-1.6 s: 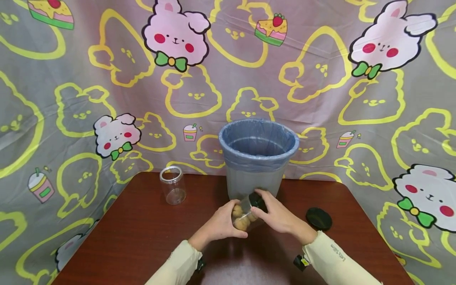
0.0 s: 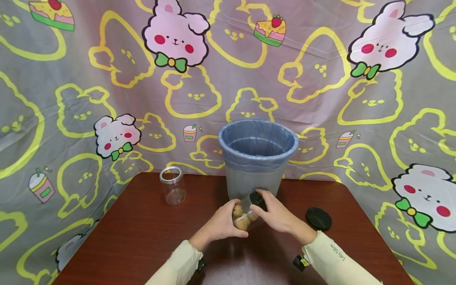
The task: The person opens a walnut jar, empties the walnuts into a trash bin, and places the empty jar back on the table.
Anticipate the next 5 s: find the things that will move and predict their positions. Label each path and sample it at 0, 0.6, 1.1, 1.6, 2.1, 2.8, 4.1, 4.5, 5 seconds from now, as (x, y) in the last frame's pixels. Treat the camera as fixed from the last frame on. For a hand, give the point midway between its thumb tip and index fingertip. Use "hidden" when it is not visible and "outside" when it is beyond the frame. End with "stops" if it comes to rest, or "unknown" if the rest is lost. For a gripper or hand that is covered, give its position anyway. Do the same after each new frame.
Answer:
clear plastic jar: (245, 213) (244, 214) (244, 214) (243, 213) (242, 212) (234, 208) (222, 201) stops
black round lid: (258, 202) (258, 204) (259, 205) (261, 204) (264, 203) (274, 202) (280, 216) (280, 221) (280, 226)
bunch of walnuts: (242, 219) (240, 218) (240, 219) (240, 219) (239, 218) (229, 212) (219, 205) stops
left hand: (244, 218) (244, 220) (244, 221) (243, 220) (240, 219) (231, 215) (219, 207) stops
right hand: (253, 198) (252, 201) (253, 203) (255, 201) (258, 201) (269, 200) (274, 214) (274, 220) (273, 225)

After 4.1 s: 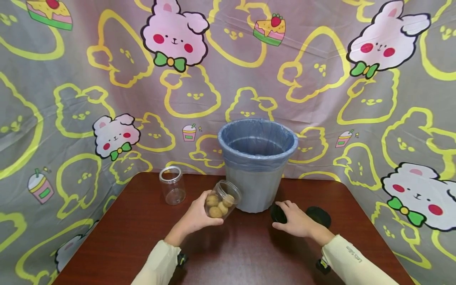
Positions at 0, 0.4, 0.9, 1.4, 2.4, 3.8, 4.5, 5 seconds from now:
clear plastic jar: (222, 200) (222, 200) (223, 200) (222, 200) (222, 199) (223, 199) (220, 193) (217, 186)
black round lid: (279, 215) (280, 221) (279, 225) stops
bunch of walnuts: (219, 205) (218, 205) (219, 205) (219, 204) (219, 204) (219, 204) (216, 197) (213, 191)
left hand: (219, 207) (219, 207) (220, 206) (219, 206) (219, 206) (219, 205) (217, 200) (214, 192)
right hand: (274, 214) (274, 219) (273, 224) (273, 225) (273, 226) (273, 226) (275, 210) (279, 195)

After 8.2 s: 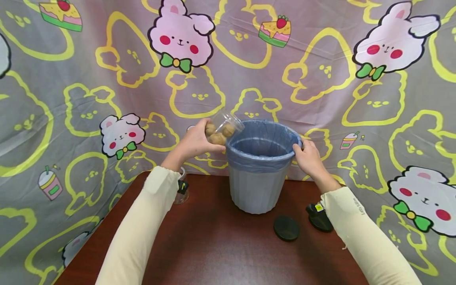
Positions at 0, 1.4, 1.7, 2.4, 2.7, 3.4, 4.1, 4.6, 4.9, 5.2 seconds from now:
clear plastic jar: (223, 129) (232, 127) (233, 128) (236, 127) (234, 127) (234, 130) (235, 130) stops
bunch of walnuts: (219, 132) (228, 133) (229, 134) (233, 131) (233, 130) (237, 136) stops
left hand: (218, 134) (225, 135) (225, 133) (228, 129) (227, 131) (226, 130) (226, 127) (228, 118) stops

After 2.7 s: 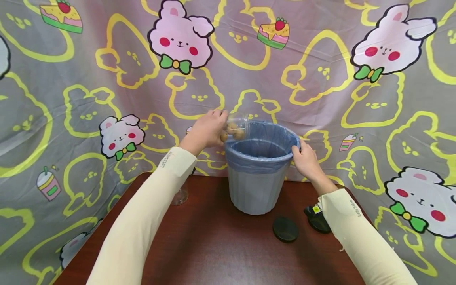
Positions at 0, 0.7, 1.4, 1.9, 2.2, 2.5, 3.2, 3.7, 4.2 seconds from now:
clear plastic jar: (233, 128) (233, 131) (234, 131) (236, 130) (237, 130) (237, 130) (238, 127) (243, 130) (261, 126)
left hand: (225, 132) (225, 131) (225, 128) (227, 119) (229, 118) (229, 118) (229, 115) (237, 115) (253, 113)

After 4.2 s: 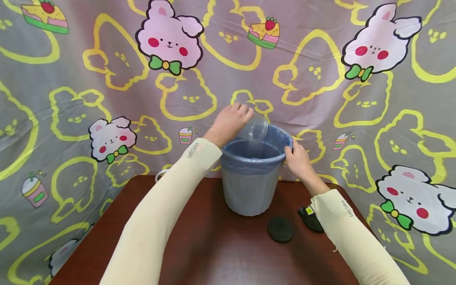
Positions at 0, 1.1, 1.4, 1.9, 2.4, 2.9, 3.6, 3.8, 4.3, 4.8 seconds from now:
clear plastic jar: (252, 127) (253, 125) (245, 120) (245, 125) (233, 126) (211, 134) (196, 170) (199, 179) (203, 196) (205, 199)
left hand: (244, 114) (245, 112) (236, 112) (233, 116) (226, 127) (206, 140) (194, 177) (197, 187) (202, 202) (205, 205)

